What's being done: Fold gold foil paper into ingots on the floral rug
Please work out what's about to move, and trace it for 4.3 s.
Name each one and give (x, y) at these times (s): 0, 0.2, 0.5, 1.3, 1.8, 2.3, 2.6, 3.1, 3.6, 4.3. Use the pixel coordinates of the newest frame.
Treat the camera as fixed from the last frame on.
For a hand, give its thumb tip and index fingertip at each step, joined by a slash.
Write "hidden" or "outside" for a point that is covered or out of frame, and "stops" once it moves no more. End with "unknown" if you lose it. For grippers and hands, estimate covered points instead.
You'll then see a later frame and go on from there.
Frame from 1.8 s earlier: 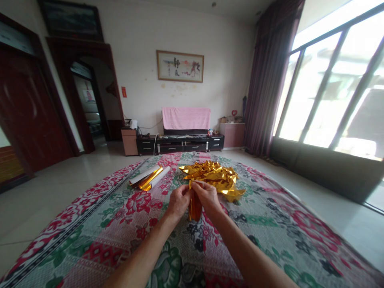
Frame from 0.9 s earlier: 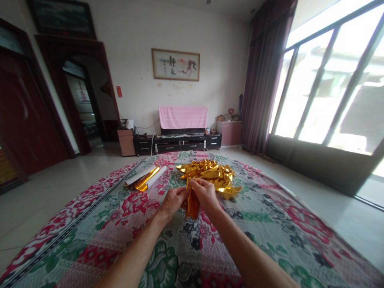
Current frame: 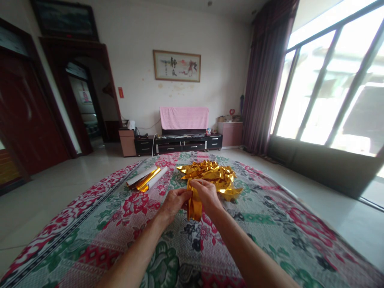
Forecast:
gold foil sheet with white backing: (194, 204) (195, 204) (196, 203) (198, 200) (198, 201) (198, 200) (193, 201) (185, 206) stops
left hand: (193, 191)/(194, 197) (195, 191)/(195, 197) (195, 195)/(198, 200) (198, 204)/(200, 208) (198, 203)/(200, 207) (198, 202)/(199, 208) (191, 201)/(190, 199) (180, 203)/(180, 199) (178, 206)/(180, 205) (177, 207)/(181, 207)
right hand: (192, 181)/(190, 186) (193, 182)/(191, 185) (196, 180)/(193, 180) (198, 179)/(195, 181) (198, 179)/(197, 182) (199, 180)/(198, 183) (199, 183)/(196, 186) (197, 192)/(195, 197) (197, 196)/(196, 201) (196, 197)/(195, 197)

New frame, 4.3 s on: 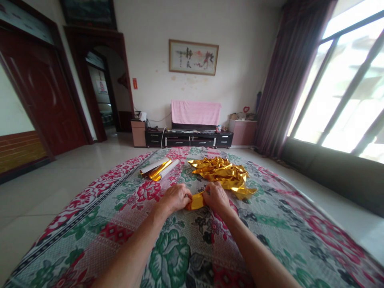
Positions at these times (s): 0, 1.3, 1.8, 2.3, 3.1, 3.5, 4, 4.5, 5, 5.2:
left hand: (188, 199)/(191, 200) (189, 199)/(194, 199) (189, 200)/(194, 198) (188, 199)/(195, 193) (189, 193)/(190, 195) (191, 194)/(188, 192) (181, 200)/(178, 202) (186, 196)/(186, 195) (183, 210)/(188, 205) (184, 202)/(186, 203)
right hand: (207, 192)/(206, 192) (201, 192)/(201, 193) (206, 193)/(203, 191) (209, 189)/(206, 188) (200, 191)/(196, 190) (199, 192)/(196, 190) (198, 192)/(196, 190) (198, 191)/(197, 191) (199, 191)/(196, 190) (201, 186)/(198, 185)

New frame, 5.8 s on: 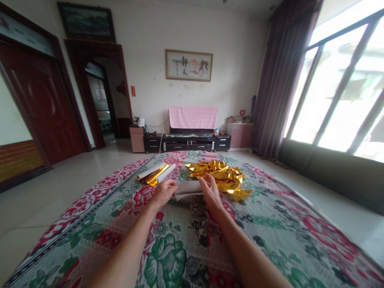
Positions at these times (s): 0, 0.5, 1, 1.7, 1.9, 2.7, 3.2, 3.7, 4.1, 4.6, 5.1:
gold foil sheet with white backing: (188, 189) (191, 186) (190, 197) (188, 194) (188, 193) (187, 195) (188, 195) (187, 195) (189, 200) stops
left hand: (178, 187)/(177, 187) (179, 184)/(178, 185) (188, 185)/(184, 177) (189, 191)/(189, 189) (188, 188)/(187, 185) (191, 191)/(190, 190) (191, 188)/(191, 190) (191, 191)/(187, 181) (188, 196)/(187, 181) (186, 194)/(188, 189) (184, 193)/(191, 190)
right hand: (202, 178)/(204, 173) (199, 184)/(198, 176) (194, 188)/(191, 180) (201, 174)/(195, 177) (198, 181)/(193, 183) (194, 182)/(191, 180) (195, 183)/(193, 182) (196, 185)/(197, 179) (197, 191)/(196, 182) (193, 195)/(192, 196) (194, 195)/(191, 196)

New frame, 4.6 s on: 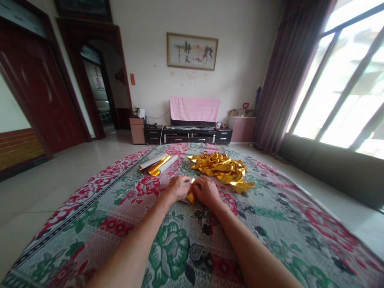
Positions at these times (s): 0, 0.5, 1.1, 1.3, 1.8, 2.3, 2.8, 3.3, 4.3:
left hand: (189, 185)/(190, 181) (187, 184)/(193, 181) (192, 190)/(195, 186) (192, 192)/(195, 190) (192, 192)/(194, 191) (193, 194)/(195, 192) (190, 194)/(194, 190) (191, 196)/(195, 192) (189, 198)/(198, 191)
right hand: (196, 186)/(194, 188) (197, 186)/(194, 187) (197, 187)/(193, 188) (204, 185)/(197, 184) (207, 193)/(196, 191) (204, 197)/(196, 198) (199, 198)/(197, 198) (199, 200)/(196, 197) (197, 202)/(194, 192)

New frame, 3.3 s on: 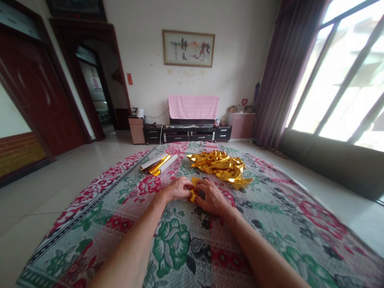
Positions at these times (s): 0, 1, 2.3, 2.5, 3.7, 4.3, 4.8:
left hand: (191, 194)/(195, 190) (189, 196)/(198, 189) (191, 196)/(196, 192) (190, 196)/(196, 192) (190, 199)/(195, 175) unknown
right hand: (198, 197)/(195, 194) (196, 199)/(193, 190) (198, 187)/(193, 184) (196, 188)/(194, 186) (194, 187)/(190, 185) stops

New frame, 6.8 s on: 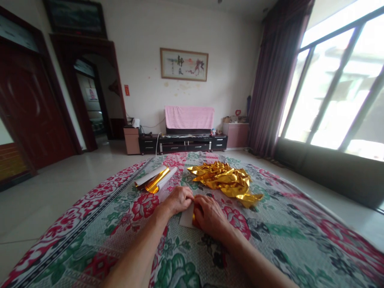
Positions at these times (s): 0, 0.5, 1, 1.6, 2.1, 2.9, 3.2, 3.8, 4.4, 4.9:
left hand: (190, 200)/(197, 203) (189, 200)/(197, 202) (189, 200)/(197, 203) (189, 199)/(197, 203) (189, 200)/(196, 203) (186, 198)/(196, 198) (187, 198)/(195, 198) (185, 200)/(196, 200) (179, 203)/(194, 200) (176, 214)/(186, 209)

